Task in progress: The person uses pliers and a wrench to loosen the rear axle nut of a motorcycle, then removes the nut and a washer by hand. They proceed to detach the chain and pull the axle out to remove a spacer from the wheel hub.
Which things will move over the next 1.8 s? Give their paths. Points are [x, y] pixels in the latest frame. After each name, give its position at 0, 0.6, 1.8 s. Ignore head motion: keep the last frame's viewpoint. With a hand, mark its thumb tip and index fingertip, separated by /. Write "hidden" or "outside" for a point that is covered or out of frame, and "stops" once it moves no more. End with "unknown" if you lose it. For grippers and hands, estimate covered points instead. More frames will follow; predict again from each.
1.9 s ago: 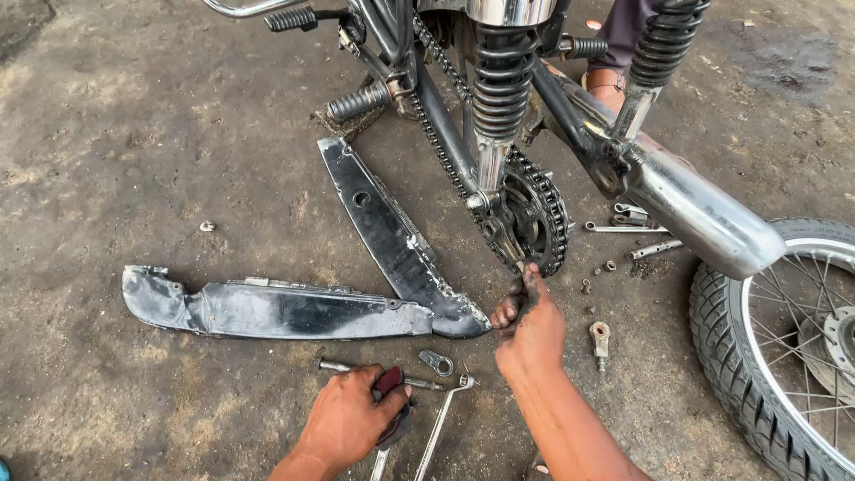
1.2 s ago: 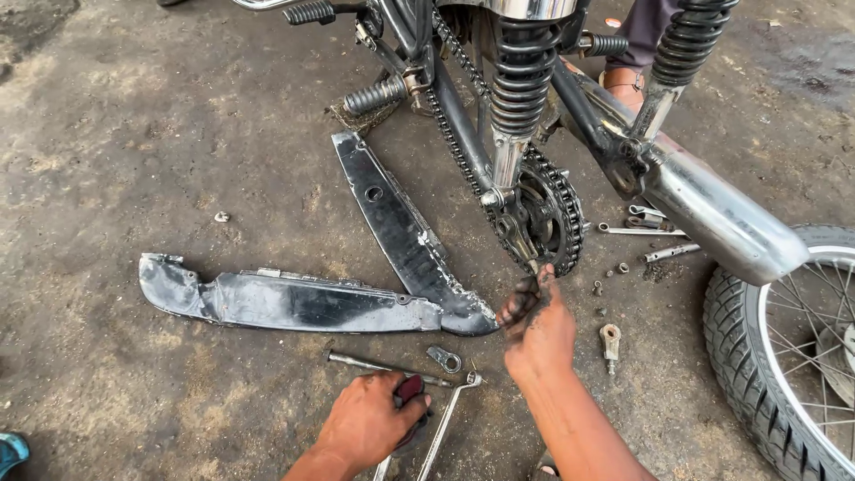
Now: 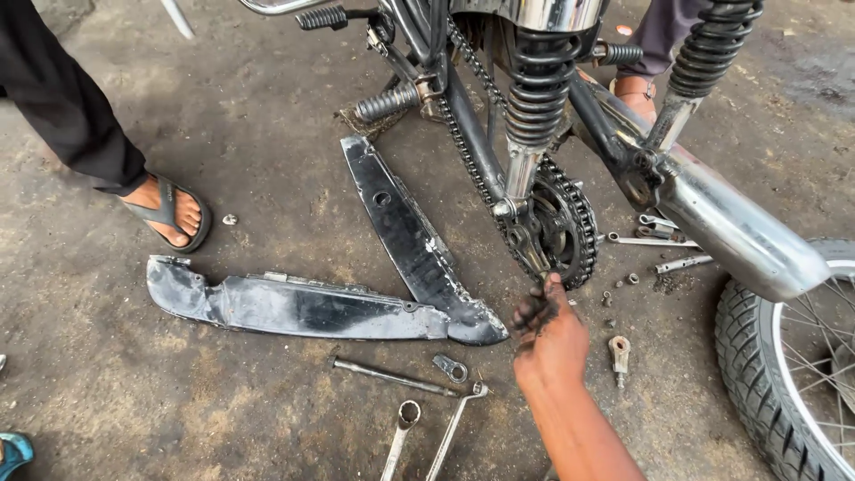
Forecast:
long steel socket wrench: hidden [120, 184] [599, 424]
left hand: outside/[435, 463] [439, 344]/[390, 311] [539, 387]/[545, 378]
right hand: [559, 280]/[540, 293] [564, 272]/[541, 290] outside/[656, 457]

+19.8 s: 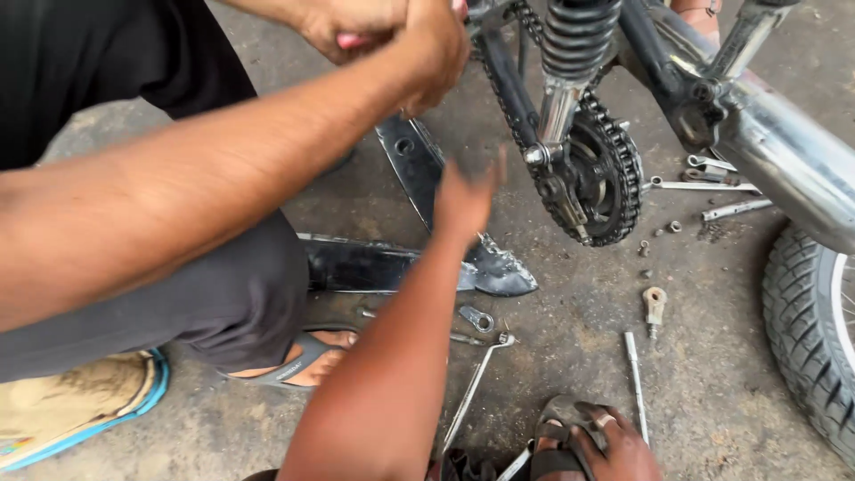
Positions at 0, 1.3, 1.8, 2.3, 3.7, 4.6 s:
long steel socket wrench: hidden [574, 317] [677, 307] [554, 274] [529, 270] [616, 291]
left hand: [495, 164]/[460, 153] [561, 213]/[564, 216] [557, 190]/[561, 217] [565, 217]/[542, 196] [563, 227]/[537, 189] [562, 191]/[556, 219]
right hand: [575, 429]/[585, 405] [563, 391]/[562, 387] [757, 369]/[699, 335] [539, 332]/[551, 326] [513, 314]/[515, 304] [656, 369]/[672, 360]

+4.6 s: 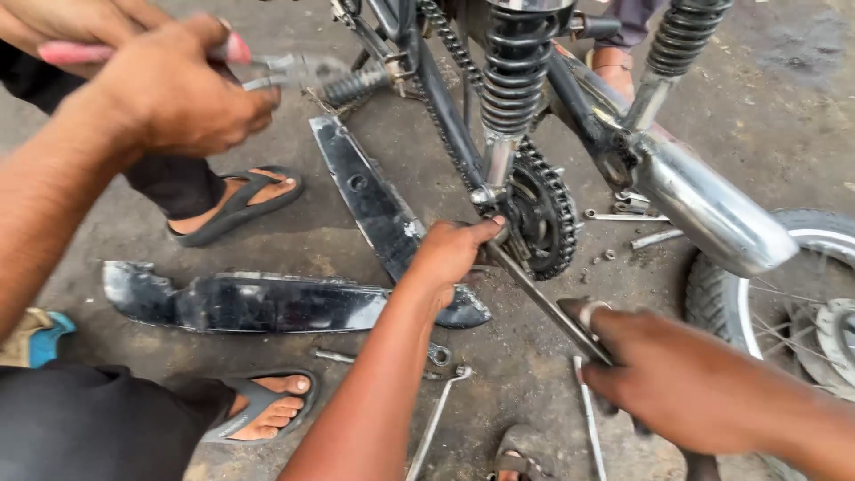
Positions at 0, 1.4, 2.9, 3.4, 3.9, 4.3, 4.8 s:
long steel socket wrench: [554, 310] [528, 310] [472, 281] [473, 290] [523, 323] [544, 311] [525, 312]
left hand: [502, 220]/[499, 245] [499, 222]/[488, 247] [494, 239]/[474, 217] [486, 235]/[470, 214] [507, 232]/[507, 242] [503, 215]/[505, 241] [506, 224]/[496, 225]
right hand: [592, 380]/[605, 371] [560, 379]/[560, 344] [455, 321]/[458, 313] [464, 329]/[480, 330] [524, 387]/[534, 364] [574, 378]/[589, 363] [540, 378]/[552, 350]

